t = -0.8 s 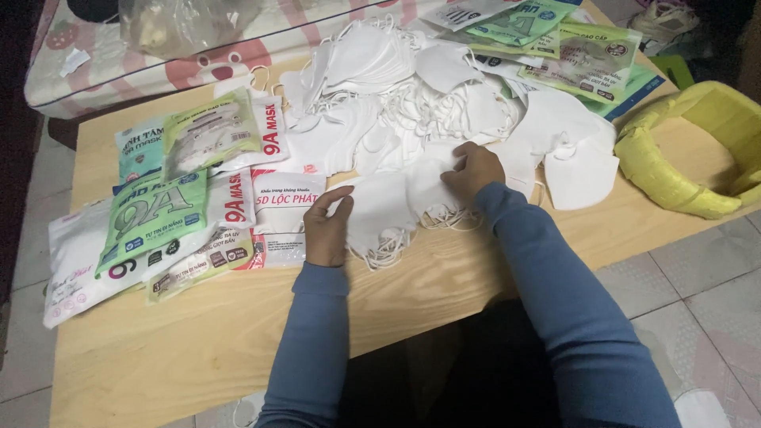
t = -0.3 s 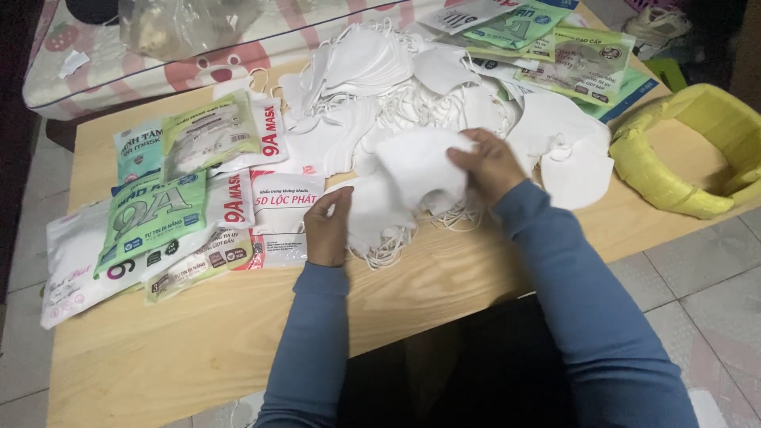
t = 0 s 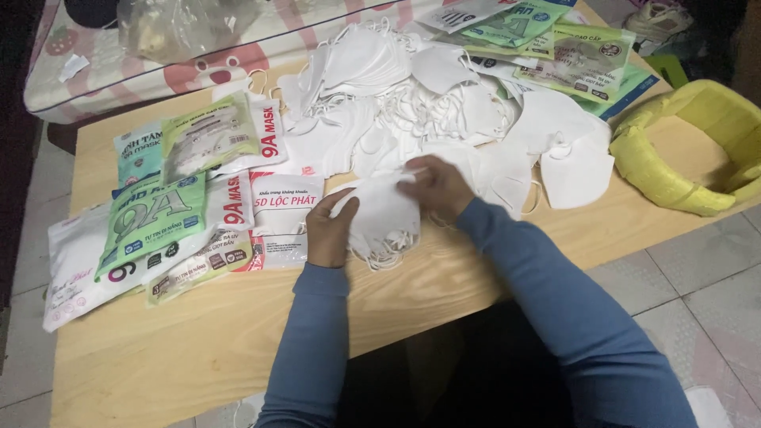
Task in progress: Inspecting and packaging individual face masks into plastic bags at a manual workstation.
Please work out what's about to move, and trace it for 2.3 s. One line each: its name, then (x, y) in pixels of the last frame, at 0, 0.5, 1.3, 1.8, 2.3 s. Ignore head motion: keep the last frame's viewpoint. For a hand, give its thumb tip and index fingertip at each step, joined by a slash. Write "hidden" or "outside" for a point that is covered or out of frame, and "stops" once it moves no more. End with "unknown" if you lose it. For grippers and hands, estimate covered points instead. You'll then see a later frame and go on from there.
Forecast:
stack of white face masks: (382, 226) (382, 226) (382, 226) (383, 220) (385, 206)
white face mask: hidden (435, 176) (385, 205) hidden hidden
left hand: (354, 200)/(348, 189) (348, 201)/(347, 188) (356, 199)/(351, 188) (343, 189)/(355, 184) (343, 198)/(359, 176)
right hand: (400, 185)/(407, 169) (461, 166)/(465, 150) (410, 195)/(405, 184) (399, 217)/(397, 195) (389, 218)/(397, 182)

